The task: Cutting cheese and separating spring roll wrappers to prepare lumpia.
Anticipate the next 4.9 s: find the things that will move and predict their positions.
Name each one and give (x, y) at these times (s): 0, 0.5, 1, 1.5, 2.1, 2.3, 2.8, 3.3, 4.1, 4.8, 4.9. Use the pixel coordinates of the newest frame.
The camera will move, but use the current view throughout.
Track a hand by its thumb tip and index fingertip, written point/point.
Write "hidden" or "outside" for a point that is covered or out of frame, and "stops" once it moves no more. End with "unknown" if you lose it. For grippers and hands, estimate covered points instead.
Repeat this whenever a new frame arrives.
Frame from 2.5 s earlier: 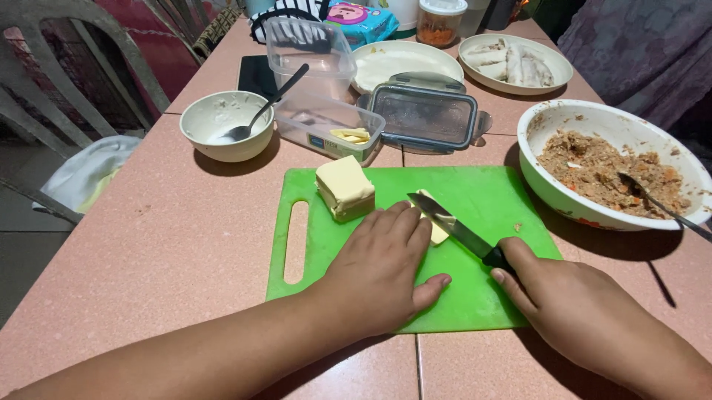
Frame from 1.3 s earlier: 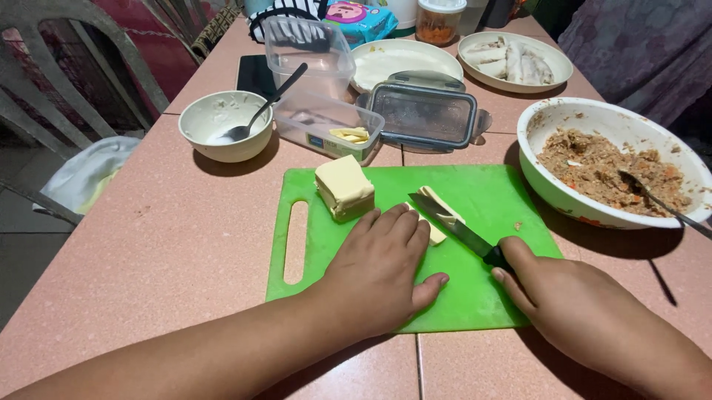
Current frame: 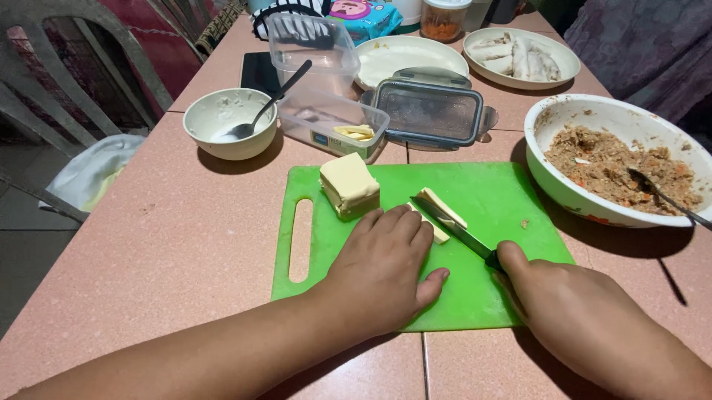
black-handled kitchen knife: (478, 247) (473, 247) (471, 252) (479, 247) (508, 245) (513, 245) (519, 250) (541, 290) (514, 299) (510, 237) (509, 237)
bunch of cheese strips: (437, 216) (438, 213) (438, 210) (436, 211) (459, 211) (459, 210) (465, 214) (448, 223) (440, 220) (365, 104) (356, 121)
left hand: (443, 277)/(423, 235) (443, 278)/(424, 234) (443, 277)/(423, 239) (442, 277)/(424, 240) (460, 233)/(452, 197) (462, 229)/(457, 192) (466, 222)/(449, 212) (442, 225)/(447, 207) (426, 246)/(419, 211) (350, 120)/(356, 83) (351, 112)/(356, 92)
right hand: (521, 292)/(515, 268) (493, 284)/(518, 281) (490, 289)/(512, 282) (530, 295)/(512, 255) (548, 283)/(551, 259) (557, 280)/(564, 255) (565, 281)/(559, 248) (572, 324)/(581, 310) (545, 309)/(527, 325) (539, 254)/(524, 250) (532, 253)/(521, 252)

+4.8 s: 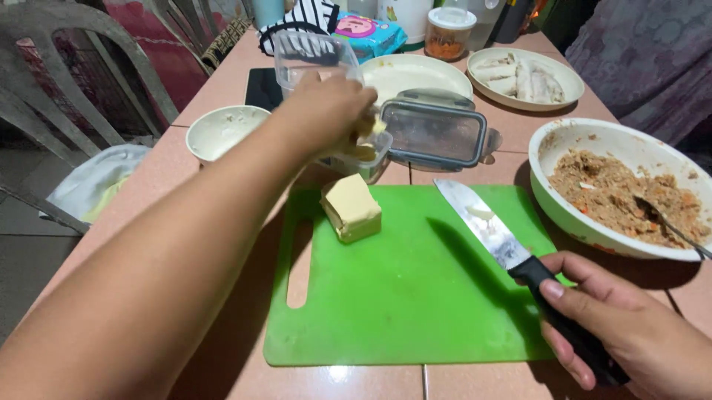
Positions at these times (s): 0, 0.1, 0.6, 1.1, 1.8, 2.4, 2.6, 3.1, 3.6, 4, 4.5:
black-handled kitchen knife: (520, 264) (518, 264) (507, 238) (479, 240) (482, 204) (490, 204) stops
block of yellow cheese: (352, 208) (352, 208) (352, 208) (352, 208) (352, 208) (352, 208) (352, 208) (352, 208) (352, 208) (352, 208) (369, 213)
bunch of cheese strips: (373, 126) (363, 142) (370, 144) (365, 142) (358, 138) stops
thick stack of spring roll wrappers: (415, 80) (415, 80) (415, 80) (415, 80) (433, 73) (431, 68) (426, 73) (428, 72) (422, 65) (422, 53) outside
left hand: (358, 144)/(364, 108) (359, 136)/(363, 116) (356, 129)/(358, 128) (379, 96)/(382, 91) (405, 98)/(407, 88) (387, 105)/(394, 100) (382, 102)/(392, 102) (397, 93)/(397, 91) (400, 54)/(402, 48) (386, 99)/(417, 51) (363, 236)/(362, 189)
right hand: (551, 286)/(535, 280) (543, 285)/(531, 281) (525, 267)/(527, 244) (516, 277)/(504, 236) (505, 232)/(497, 205) (471, 81)/(473, 76) (458, 93)/(460, 91) (463, 70)/(464, 70) (443, 80)/(438, 49) (453, 38)/(450, 24) outside

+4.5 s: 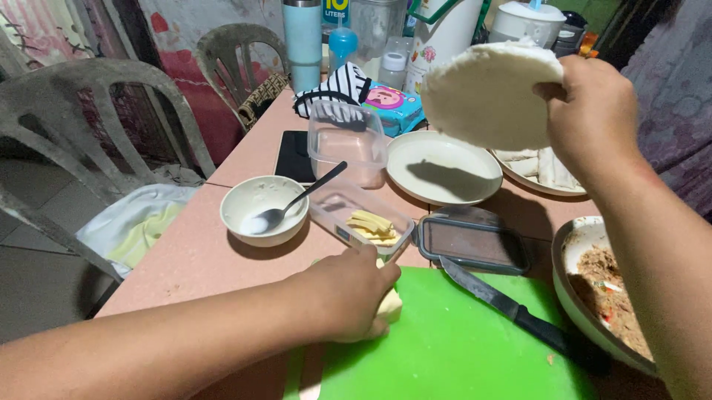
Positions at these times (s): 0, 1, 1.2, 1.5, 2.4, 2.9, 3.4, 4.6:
block of yellow cheese: (386, 302) (359, 192) (357, 205) (354, 202) (344, 193) stops
thick stack of spring roll wrappers: (492, 97) (506, 155) (509, 159) (518, 147) (431, 370) (447, 379) (447, 381) (437, 368)
left hand: (380, 336)/(381, 279) (365, 206)/(346, 151) (351, 213)/(351, 162) (376, 185)/(366, 146) (380, 334)/(365, 263) outside/(425, 363) outside/(446, 389) outside
right hand: (545, 88)/(551, 82) (554, 141)/(562, 127) (556, 145)/(563, 132) (576, 134)/(589, 119) outside unknown

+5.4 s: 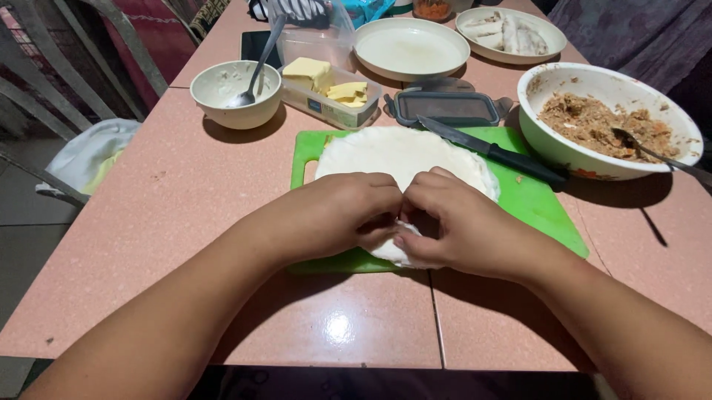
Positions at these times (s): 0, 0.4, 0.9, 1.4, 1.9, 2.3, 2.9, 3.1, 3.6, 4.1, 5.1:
thick stack of spring roll wrappers: (406, 189) (406, 192) (405, 183) (405, 181) (408, 184) (397, 205) (399, 220) (399, 220) (390, 213) stops
thin stack of spring roll wrappers: hidden hidden hidden hidden hidden (385, 162) (401, 144) (408, 145) (405, 170) (410, 165) (414, 173)
left hand: (389, 237)/(395, 221) (385, 234)/(382, 210) (388, 209)/(375, 194) (365, 199)/(362, 189) (365, 200)/(369, 169) (358, 226)/(347, 117) (362, 232)/(328, 101) (361, 230)/(327, 106) (365, 231)/(330, 107) (363, 234)/(347, 110) (364, 188)/(352, 154)
right hand: (402, 243)/(411, 221) (402, 232)/(408, 221) (397, 220)/(406, 207) (405, 207)/(408, 203) (375, 211)/(390, 203) (384, 183)/(391, 183) (363, 191)/(367, 174) (351, 176)/(363, 170) (392, 140)/(387, 137) (407, 131)/(401, 132) (398, 129)/(399, 128)

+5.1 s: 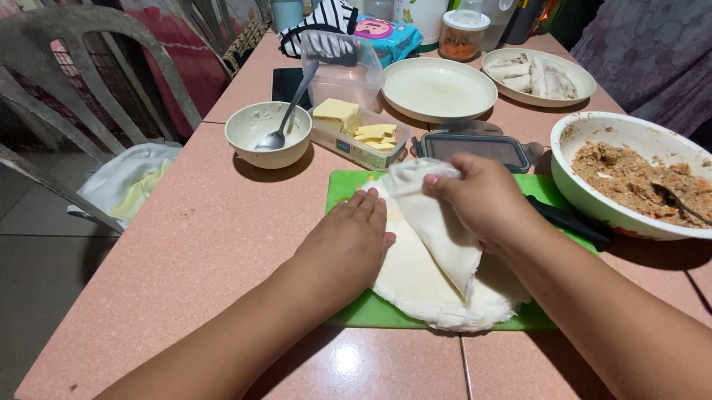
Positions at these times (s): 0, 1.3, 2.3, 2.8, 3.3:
thick stack of spring roll wrappers: (417, 267) (427, 259) (453, 254) (456, 251) (458, 247)
thin stack of spring roll wrappers: (439, 222) (503, 215) (501, 200) (504, 168) (513, 149)
left hand: (389, 238)/(377, 202) (388, 239)/(375, 205) (471, 258)/(435, 199) stops
right hand: (424, 179)/(424, 176) (557, 166)/(549, 169) (529, 153)/(527, 156) (511, 111)/(516, 108) (511, 79)/(515, 73)

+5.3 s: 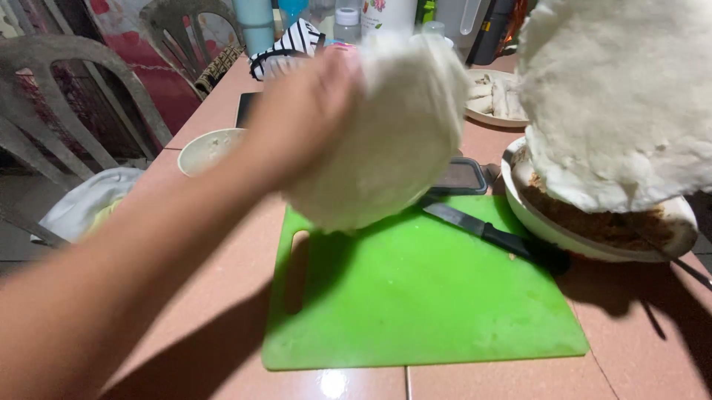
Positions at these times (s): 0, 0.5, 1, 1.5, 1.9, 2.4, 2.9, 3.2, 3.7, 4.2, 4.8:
thick stack of spring roll wrappers: (378, 136) (404, 108) (388, 101) stops
thin stack of spring roll wrappers: hidden hidden (565, 146) (402, 279) (400, 273) (400, 272) (400, 268) (402, 266) (400, 269) (404, 279) (404, 279)
deep clear plastic container: hidden (290, 80) (274, 78) stops
left hand: (353, 75)/(341, 61) (406, 84)/(408, 79) (435, 81)/(449, 104) (338, 235)/(325, 173) (375, 344)/(387, 306) (377, 334)/(387, 318) (387, 334)/(381, 289) (391, 317)/(375, 295) (386, 284)/(375, 280) (376, 352)/(364, 240) (359, 313)/(349, 296)

